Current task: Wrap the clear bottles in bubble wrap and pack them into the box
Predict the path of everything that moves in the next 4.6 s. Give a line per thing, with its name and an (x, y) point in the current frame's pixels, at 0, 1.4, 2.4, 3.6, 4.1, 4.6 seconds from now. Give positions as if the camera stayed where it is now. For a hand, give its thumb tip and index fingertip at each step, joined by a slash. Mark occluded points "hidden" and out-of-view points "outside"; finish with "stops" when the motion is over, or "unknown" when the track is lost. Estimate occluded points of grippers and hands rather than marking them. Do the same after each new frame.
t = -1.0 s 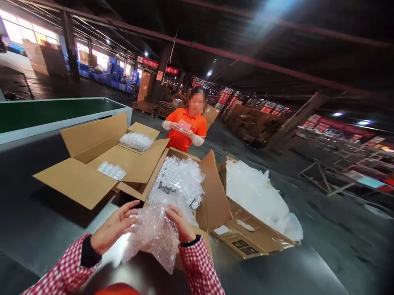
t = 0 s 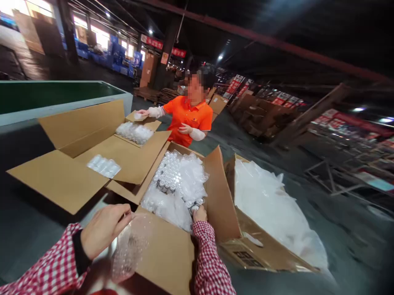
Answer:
bubble wrap pouch: (130, 246) (116, 282) (135, 238) (103, 180) (99, 166) (96, 157)
clear bottle: hidden (130, 255) (137, 244) (103, 180) (99, 166) (96, 157)
left hand: (134, 213)/(127, 224) (136, 243)/(135, 253) (101, 250)/(101, 209) unknown

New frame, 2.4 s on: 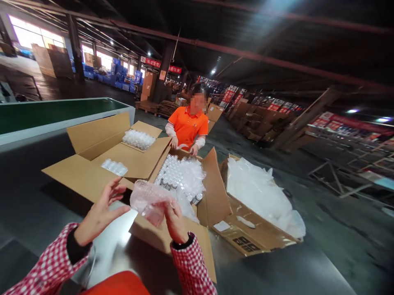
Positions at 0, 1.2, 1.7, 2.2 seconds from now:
bubble wrap pouch: (150, 202) (122, 169) (115, 163) (110, 159)
clear bottle: (151, 206) (122, 169) (115, 163) (110, 159)
right hand: (166, 201)/(158, 201) (131, 175)/(131, 164) (167, 205)/(171, 202) (154, 190)/(155, 190)

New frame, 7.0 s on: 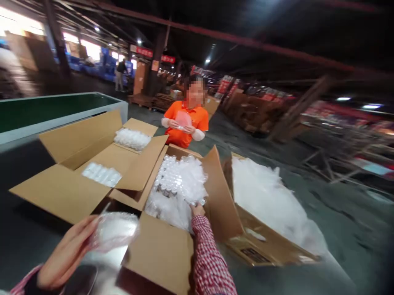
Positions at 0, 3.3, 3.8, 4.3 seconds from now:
clear bottle: (196, 203) hidden hidden (81, 168)

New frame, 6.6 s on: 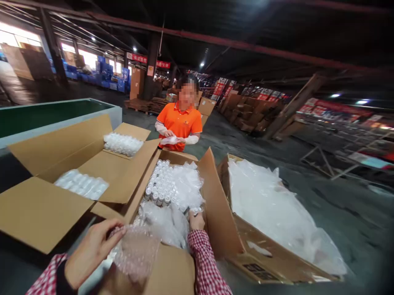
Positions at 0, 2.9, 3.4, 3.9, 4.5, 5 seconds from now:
bubble wrap pouch: (135, 252) (103, 163) (108, 172) (113, 179) stops
clear bottle: hidden (103, 163) (108, 172) (112, 179) stops
bubble wrap pouch: hidden hidden (161, 215) (164, 220) (163, 227) (136, 250)
left hand: (126, 230)/(124, 238) (103, 165)/(104, 161) unknown

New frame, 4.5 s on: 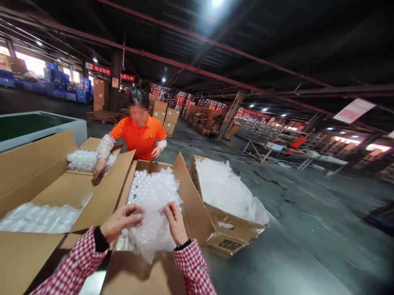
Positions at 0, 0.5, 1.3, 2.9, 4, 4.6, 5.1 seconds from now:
bubble wrap pouch: (151, 230) (129, 260) (139, 254) (155, 276) (71, 258) (79, 210) (82, 191)
clear bottle: hidden (184, 214) (179, 204) hidden (66, 259) (78, 209) (82, 191)
left hand: (144, 215)/(144, 212) (130, 230)/(128, 228) (131, 224)/(125, 239) (137, 260)/(144, 255) (58, 284)/(86, 253) unknown
right hand: (166, 207)/(163, 207) (138, 244)/(134, 247) (173, 210)/(175, 206) unknown

